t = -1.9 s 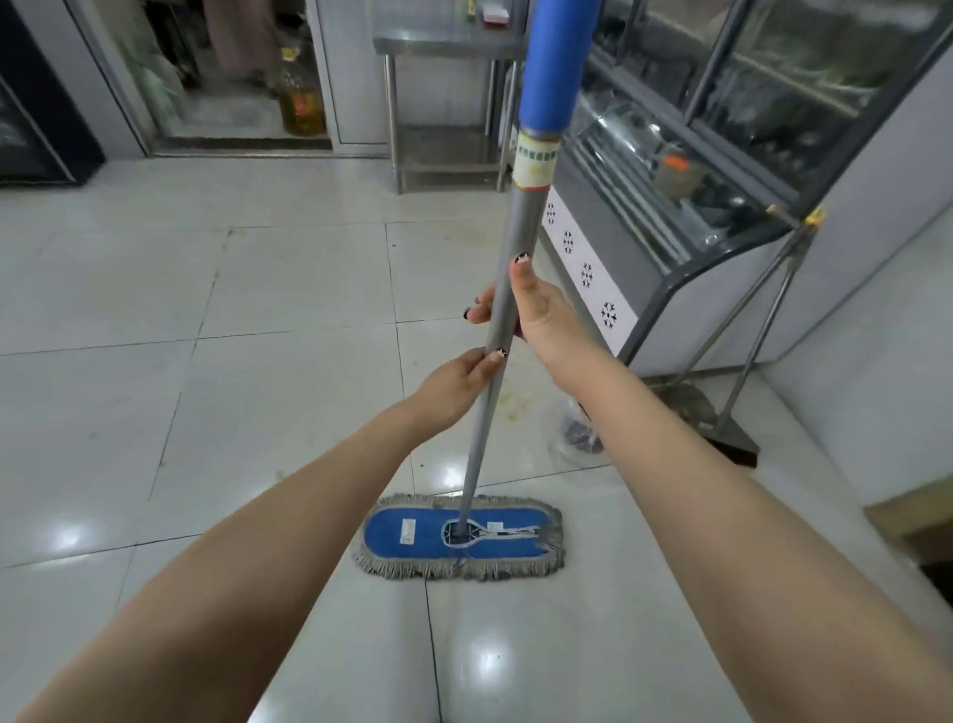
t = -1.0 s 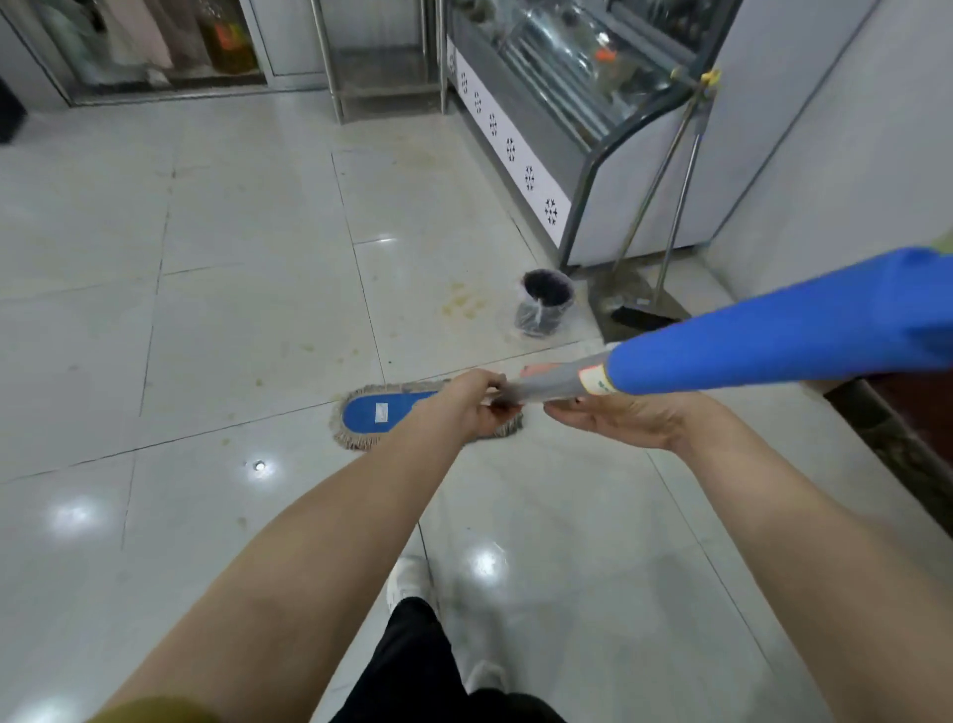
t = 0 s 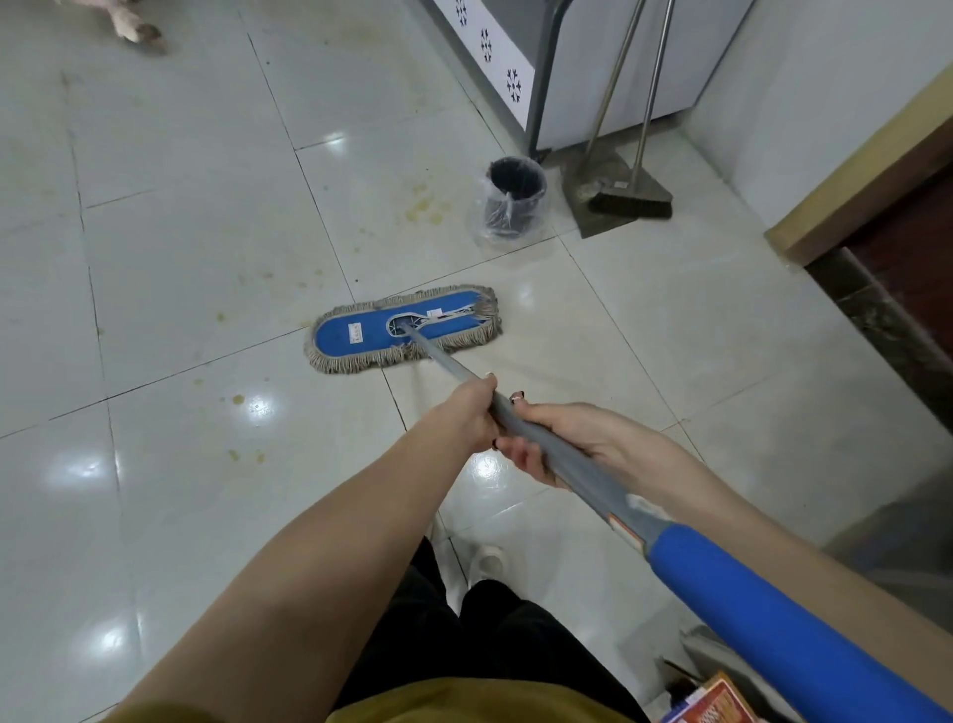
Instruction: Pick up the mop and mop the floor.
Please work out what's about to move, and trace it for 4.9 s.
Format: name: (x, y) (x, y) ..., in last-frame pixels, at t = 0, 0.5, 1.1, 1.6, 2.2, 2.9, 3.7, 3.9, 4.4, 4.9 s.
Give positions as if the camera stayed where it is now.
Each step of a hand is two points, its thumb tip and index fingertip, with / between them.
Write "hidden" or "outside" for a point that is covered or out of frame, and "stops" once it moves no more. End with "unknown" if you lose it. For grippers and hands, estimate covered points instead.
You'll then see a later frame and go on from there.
blue flat mop with grey pole: (551, 449) (537, 451) (530, 401) (498, 358) (431, 223) (474, 245) (595, 373) (587, 391) (625, 431) (668, 500)
left hand: (500, 378)/(510, 396) (497, 370)/(493, 389) (497, 347)/(496, 355) (468, 307)/(459, 312) (407, 194)/(405, 201) (438, 221)/(436, 215) (522, 315)/(526, 317) (498, 321)/(503, 332) (525, 363)/(526, 368) (548, 435)/(550, 443)
right hand: (502, 402)/(498, 428) (483, 404)/(497, 429) (483, 360)/(499, 379) (452, 316)/(463, 336) (382, 190)/(390, 193) (426, 235)/(434, 219) (530, 343)/(560, 356) (518, 351)/(550, 372) (573, 431)/(602, 418) (644, 526)/(680, 512)

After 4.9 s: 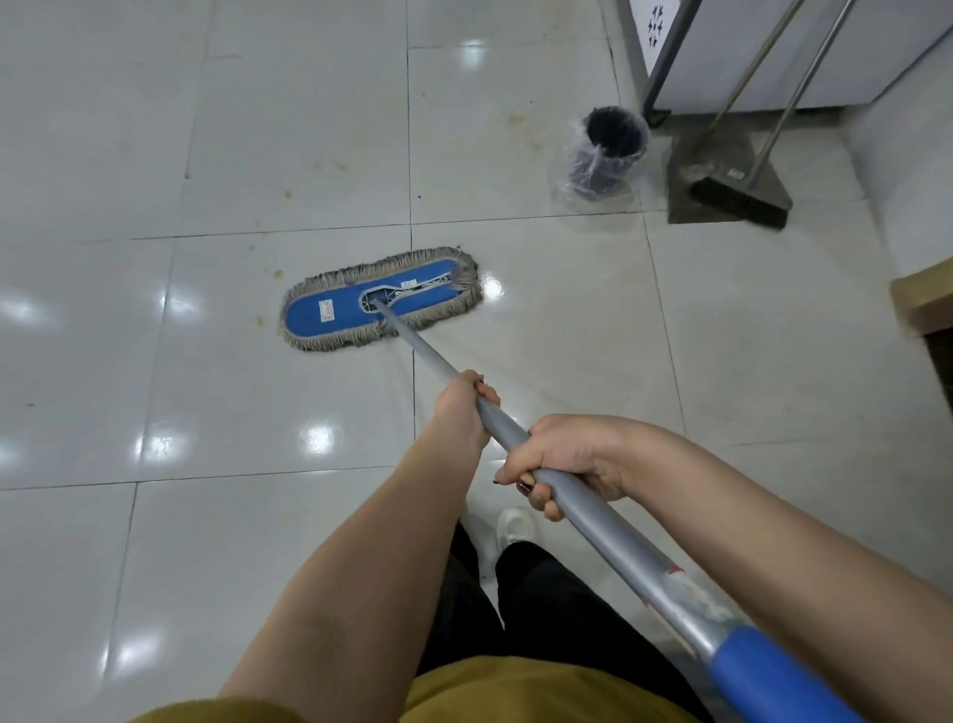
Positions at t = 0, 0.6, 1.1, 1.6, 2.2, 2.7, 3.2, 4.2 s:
blue flat mop with grey pole: (554, 479) (500, 466) (387, 394) (294, 317) (232, 181) (135, 86) (61, 52) (80, 270)
left hand: (483, 379)/(474, 384) (432, 384)/(423, 386) (334, 311)/(348, 334) (268, 261)/(280, 277) (211, 146)/(224, 170) (140, 72)/(138, 81) (83, 36)/(92, 51) (124, 209)/(146, 221)
right hand: (498, 486)/(529, 482) (436, 467)/(454, 463) (306, 347)/(322, 377) (208, 270)/(211, 298) (151, 130)/(148, 140) (59, 36)/(45, 40) outside (13, 208)/outside

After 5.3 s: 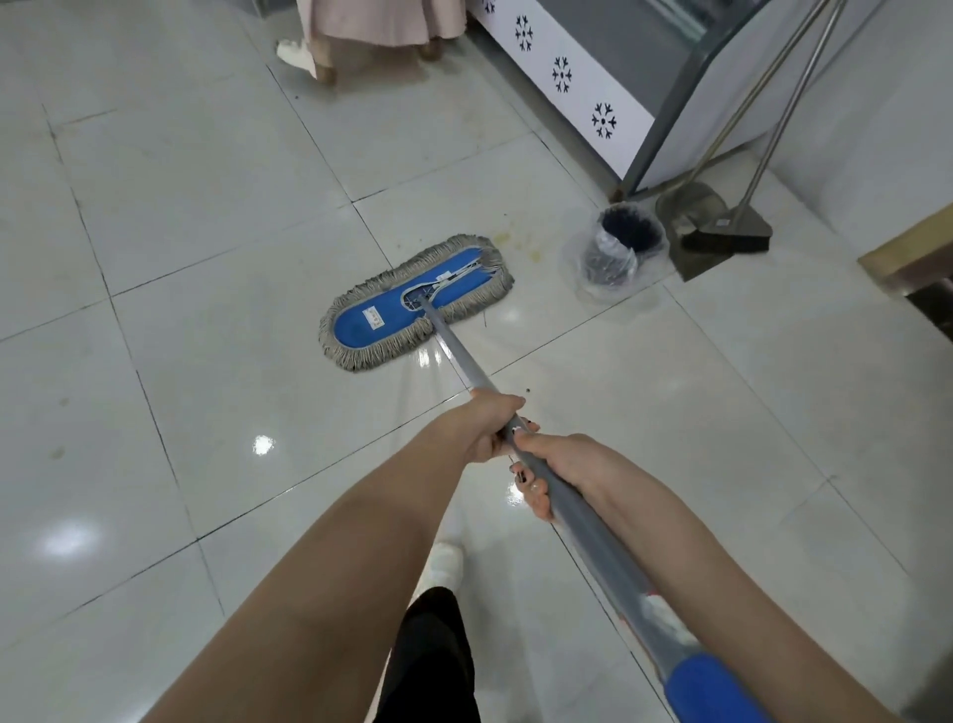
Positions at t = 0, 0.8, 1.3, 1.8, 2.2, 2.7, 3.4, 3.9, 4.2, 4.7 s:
blue flat mop with grey pole: (554, 489) (652, 282) (748, 293) (876, 379) (923, 393) (831, 305) (665, 111) (585, 5) outside outside
left hand: (522, 401)/(512, 404) (593, 240)/(585, 253) (676, 254)/(669, 261) (789, 325)/(795, 334) (836, 338)/(834, 347) (762, 254)/(745, 266) (604, 86)/(606, 103) outside/(541, 11) outside outside
right hand: (509, 439)/(522, 468) (610, 235)/(626, 247) (717, 245)/(743, 253) (851, 336)/(885, 351) (900, 353)/(934, 369) (802, 269)/(833, 277) (623, 75)/(648, 71) outside outside outside

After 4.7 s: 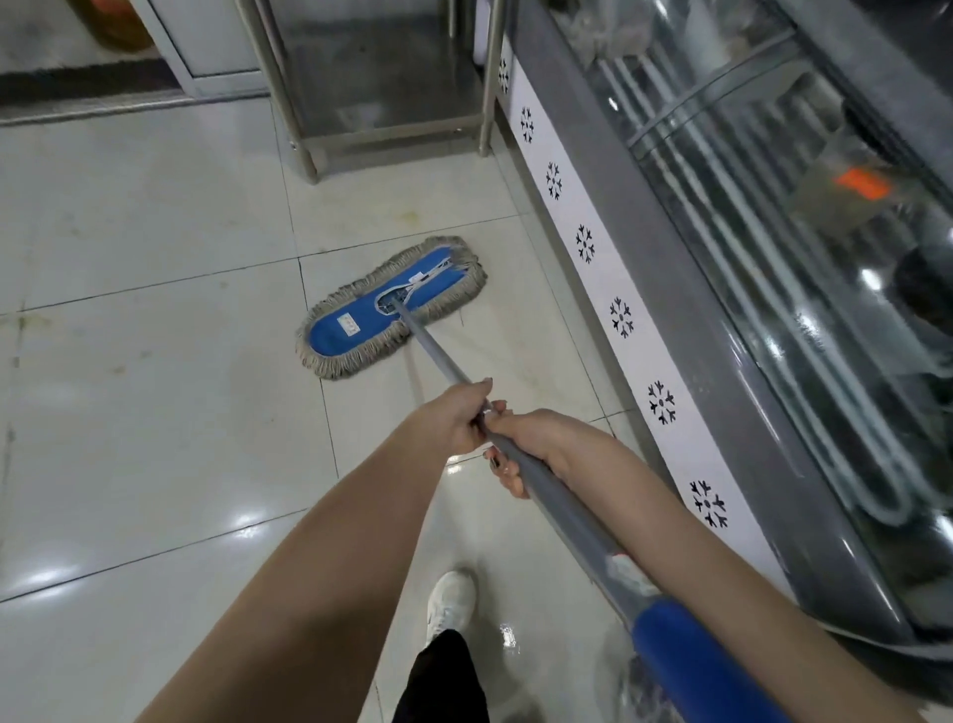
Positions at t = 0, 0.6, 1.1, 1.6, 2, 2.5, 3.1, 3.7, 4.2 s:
blue flat mop with grey pole: (533, 473) (601, 572) outside outside outside (681, 530) outside outside outside
left hand: (493, 383)/(492, 400) (551, 456)/(551, 469) outside outside (729, 641)/(717, 649) (634, 426)/(631, 440) outside outside (756, 661)/(735, 658)
right hand: (482, 417)/(494, 451) (551, 514)/(573, 555) outside outside outside (645, 451)/(649, 497) outside outside outside

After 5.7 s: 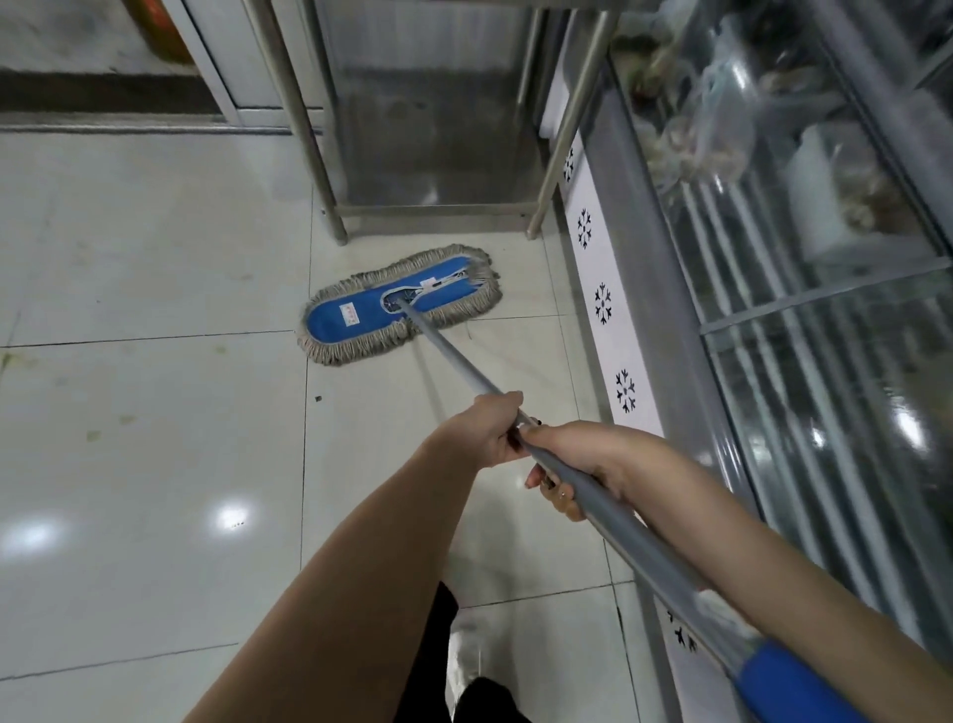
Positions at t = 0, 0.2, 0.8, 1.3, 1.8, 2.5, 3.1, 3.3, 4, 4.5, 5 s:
blue flat mop with grey pole: (587, 493) (541, 409) (480, 373) (498, 630) outside outside outside outside (248, 581) (153, 384) outside
left hand: (522, 397)/(522, 413) (487, 332)/(487, 348) (445, 304)/(442, 315) (453, 499)/(453, 501) outside outside outside outside (232, 468)/(238, 483) (145, 320)/(142, 334) (40, 273)/(21, 272)
right hand: (515, 432)/(535, 482) (473, 348)/(487, 387) (422, 299)/(425, 333) (421, 562)/(431, 637) outside outside outside outside (127, 526)/(121, 608) (46, 318)/(36, 379) outside

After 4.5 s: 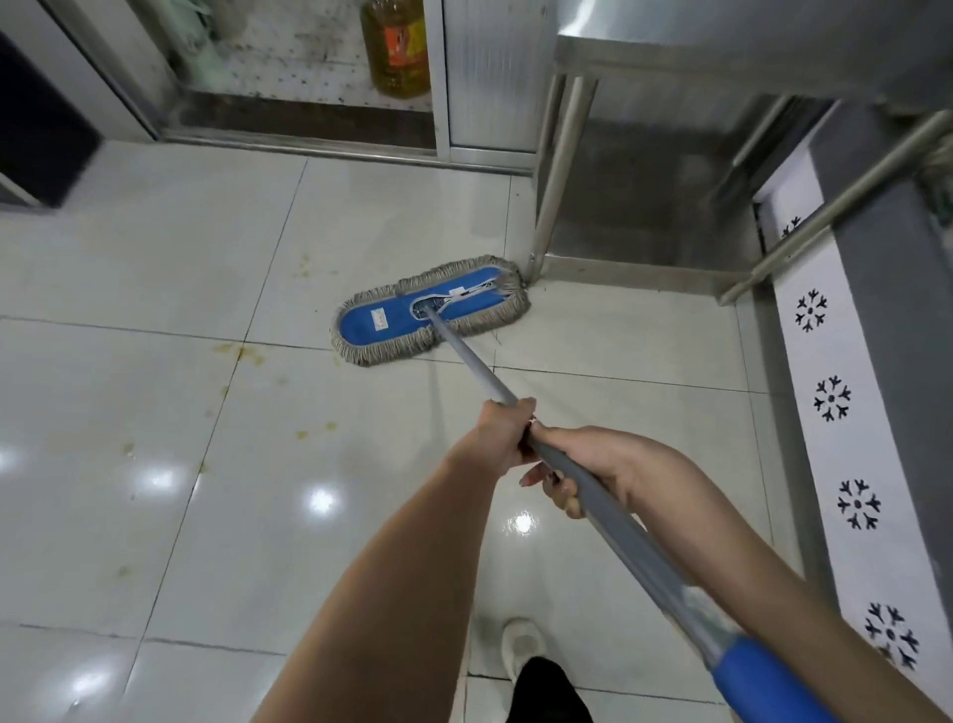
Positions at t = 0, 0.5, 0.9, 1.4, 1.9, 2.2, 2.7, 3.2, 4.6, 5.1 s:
blue flat mop with grey pole: (590, 492) (424, 398) (351, 465) outside outside outside (124, 678) (131, 394) outside outside
left hand: (535, 407)/(533, 420) (422, 337)/(414, 337) (386, 382)/(375, 383) (338, 586)/(327, 601) outside outside (191, 497)/(177, 526) (174, 299)/(164, 310) (21, 689)/outside outside
right hand: (525, 419)/(530, 484) (388, 324)/(366, 360) (325, 425)/(296, 469) outside outside outside (40, 634)/outside (65, 330)/(29, 365) outside outside

